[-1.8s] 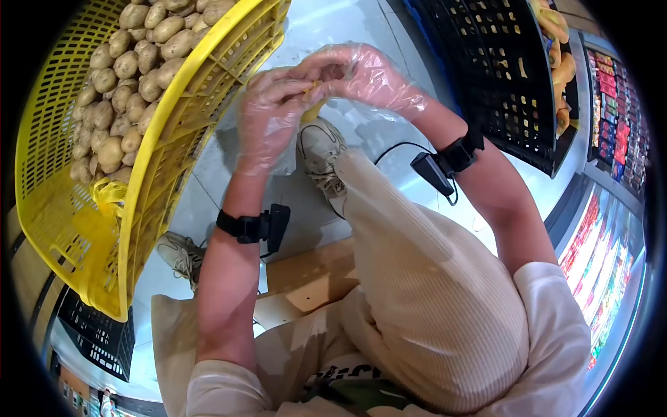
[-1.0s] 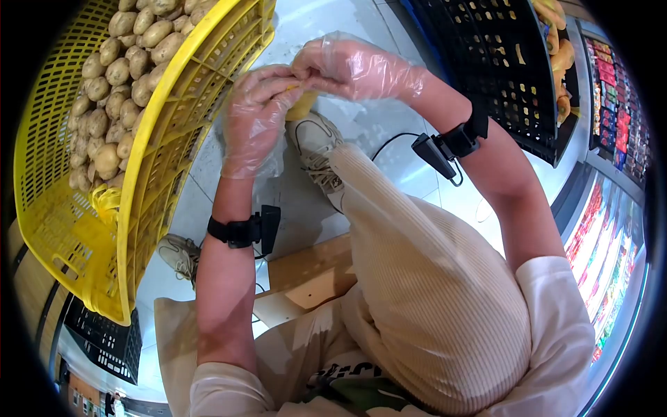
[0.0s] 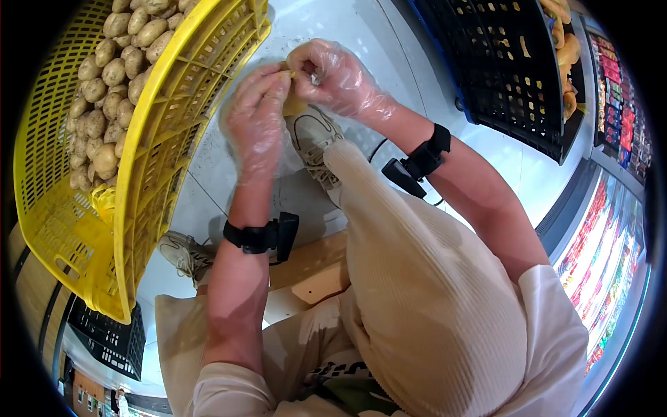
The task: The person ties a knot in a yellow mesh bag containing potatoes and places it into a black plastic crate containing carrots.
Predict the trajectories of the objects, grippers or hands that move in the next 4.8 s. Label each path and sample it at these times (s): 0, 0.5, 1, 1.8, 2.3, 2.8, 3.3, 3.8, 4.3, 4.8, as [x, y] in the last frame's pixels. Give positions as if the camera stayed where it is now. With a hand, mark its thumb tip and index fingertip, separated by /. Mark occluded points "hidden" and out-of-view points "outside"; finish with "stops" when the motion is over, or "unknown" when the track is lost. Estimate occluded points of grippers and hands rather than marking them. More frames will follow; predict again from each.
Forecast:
yellow mesh bag of potatoes: [293, 102] [293, 100] [288, 100] [290, 101] [294, 104] [292, 109] [289, 110] [280, 110] [279, 112] [280, 107]
left hand: [285, 80]/[285, 71] [279, 75]/[281, 66] [273, 74]/[273, 66] [274, 73]/[266, 64] [278, 77]/[270, 68] [279, 82]/[270, 71] [270, 84]/[264, 76] [265, 85]/[257, 75] [268, 91]/[260, 85] [261, 93]/[255, 88]
right hand: [297, 77]/[298, 65] [299, 75]/[292, 67] [294, 75]/[293, 69] [290, 77]/[289, 69] [286, 78]/[288, 72] [286, 82]/[285, 75] [281, 84]/[287, 76] [276, 83]/[279, 73] [277, 85]/[274, 79] [270, 84]/[270, 85]

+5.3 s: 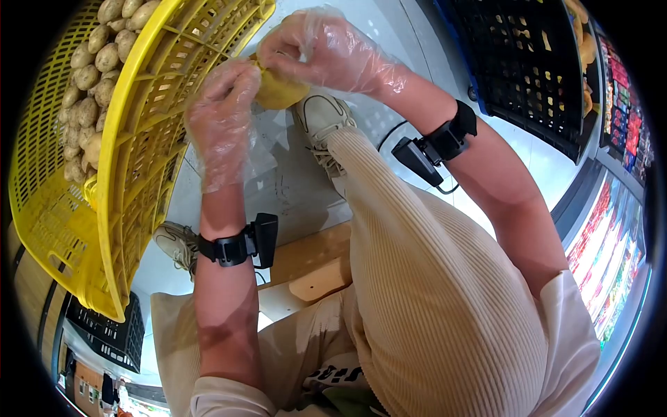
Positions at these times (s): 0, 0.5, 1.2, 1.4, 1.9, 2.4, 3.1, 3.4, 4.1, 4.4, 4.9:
yellow mesh bag of potatoes: [279, 88] [275, 89] [275, 93] [279, 91] [284, 92] [277, 87] [280, 80] [282, 79] [287, 76] [282, 70] [288, 70]
left hand: [255, 68]/[251, 62] [246, 70]/[244, 63] [254, 59]/[256, 59] [254, 60]/[253, 59] [269, 72]/[264, 58] [303, 93]/[277, 58] [307, 79]/[279, 56] [311, 78]/[281, 52] [313, 78]/[288, 49] [312, 73]/[273, 31] [309, 72]/[295, 34]
right hand: [272, 64]/[269, 52] [261, 69]/[265, 57] [265, 65]/[263, 59] [272, 61]/[273, 56] [279, 57]/[280, 55] [280, 56]/[278, 57] [290, 51]/[286, 54] [289, 51]/[287, 50] [295, 60]/[305, 53] [296, 55]/[301, 64] [305, 47]/[309, 64]

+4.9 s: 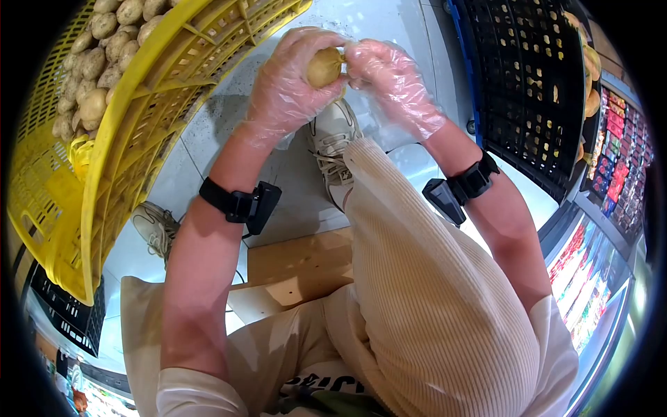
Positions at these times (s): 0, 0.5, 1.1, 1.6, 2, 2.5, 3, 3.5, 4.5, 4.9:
yellow mesh bag of potatoes: [324, 69] [326, 68] [331, 66] [343, 69] [349, 72] [346, 69] [349, 71] [352, 79] [346, 82] [348, 82]
left hand: [343, 77]/[343, 36] [352, 71]/[343, 43] [362, 62]/[350, 44] [364, 67]/[362, 49] [363, 70]/[356, 50] [368, 87]/[361, 46] [359, 78]/[361, 45] [357, 82]/[364, 52] [351, 89]/[360, 61] [351, 88]/[358, 58]
right hand: [348, 52]/[344, 69] [353, 55]/[354, 59] [362, 51]/[355, 58] [374, 54]/[369, 57] [374, 61]/[369, 57] [381, 48]/[373, 57] [387, 51]/[383, 63] [379, 69]/[379, 36] [381, 76]/[380, 93] [390, 68]/[399, 87]

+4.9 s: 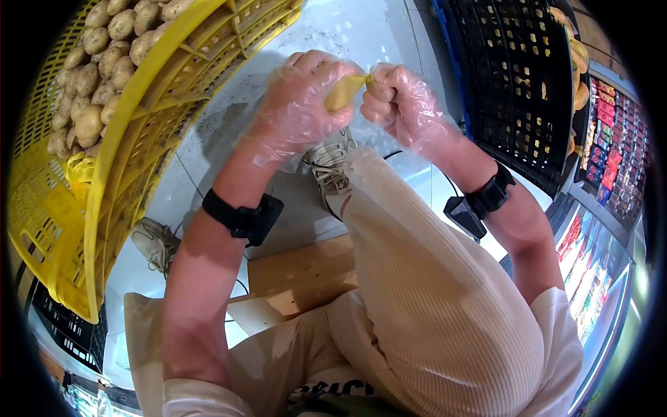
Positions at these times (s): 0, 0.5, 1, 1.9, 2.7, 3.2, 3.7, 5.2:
yellow mesh bag of potatoes: [340, 94] [316, 82] [337, 96] [328, 100] [319, 97] [316, 100] [317, 102] [307, 91]
left hand: [343, 99]/[349, 70] [354, 88]/[344, 65] [350, 65]/[343, 61] [332, 62]/[331, 66] [332, 69]/[329, 55] [338, 77]/[327, 62] [330, 80]/[319, 78] [312, 111]/[310, 65]
right hand: [381, 78]/[391, 96] [359, 72]/[363, 92] [358, 76]/[360, 92] [350, 54]/[348, 80] [339, 57]/[351, 77] [335, 70]/[346, 73] [330, 73]/[344, 80] [326, 76]/[324, 50]

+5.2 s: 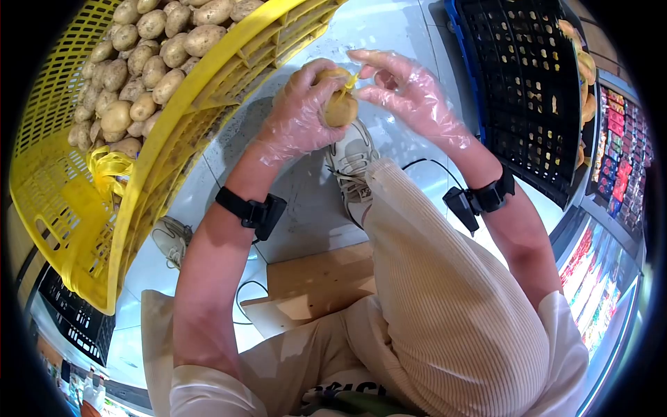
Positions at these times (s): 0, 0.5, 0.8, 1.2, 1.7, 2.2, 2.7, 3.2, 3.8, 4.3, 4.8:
yellow mesh bag of potatoes: [338, 102] [338, 103] [343, 101] [344, 107] [349, 115] [344, 115] [344, 113] [346, 122] [351, 120] [339, 113] [325, 116]
left hand: [341, 122]/[341, 78] [345, 120]/[349, 76] [348, 119]/[349, 81] [345, 122]/[350, 88] [345, 129]/[355, 92] [346, 129]/[353, 89] [344, 128]/[346, 87] [343, 133]/[348, 95] [344, 136]/[361, 93] [349, 141]/[347, 80] [368, 130]/[338, 74]
right hand: [359, 89]/[356, 65] [353, 86]/[347, 81] [368, 77]/[366, 76] [371, 95]/[371, 93] [374, 89]/[380, 104] [355, 104]/[353, 89] [353, 102]/[352, 90] [361, 110]/[359, 102] [372, 106]/[371, 93] [378, 114]/[377, 101] [359, 109]/[368, 104]

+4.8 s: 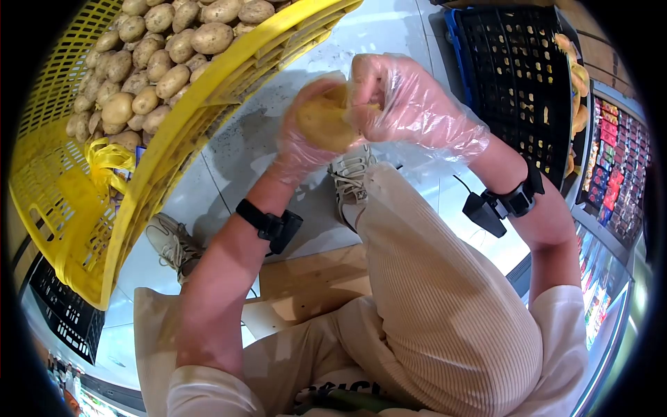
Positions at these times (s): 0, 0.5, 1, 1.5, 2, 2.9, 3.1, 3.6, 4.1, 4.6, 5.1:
yellow mesh bag of potatoes: [328, 119] [336, 117] [330, 129] [330, 130] [337, 131] [318, 127] [322, 122] [332, 133] [348, 142] [340, 145] [338, 130]
left hand: [367, 134]/[341, 80] [359, 139]/[341, 87] [355, 150]/[339, 96] [352, 155]/[343, 104] [354, 153]/[337, 100] [329, 145]/[316, 94] [351, 143]/[344, 97] [349, 113]/[345, 100] [360, 121]/[346, 115] [340, 143]/[333, 139] [344, 153]/[336, 154]
right hand: [363, 114]/[372, 109] [388, 106]/[398, 100] [390, 114]/[378, 107] [370, 125]/[368, 117] [387, 127]/[388, 118] [357, 114]/[355, 122] [358, 104]/[350, 113] [359, 102]/[355, 110] [359, 116]/[356, 111] [343, 143]/[349, 142] [343, 168]/[351, 160]

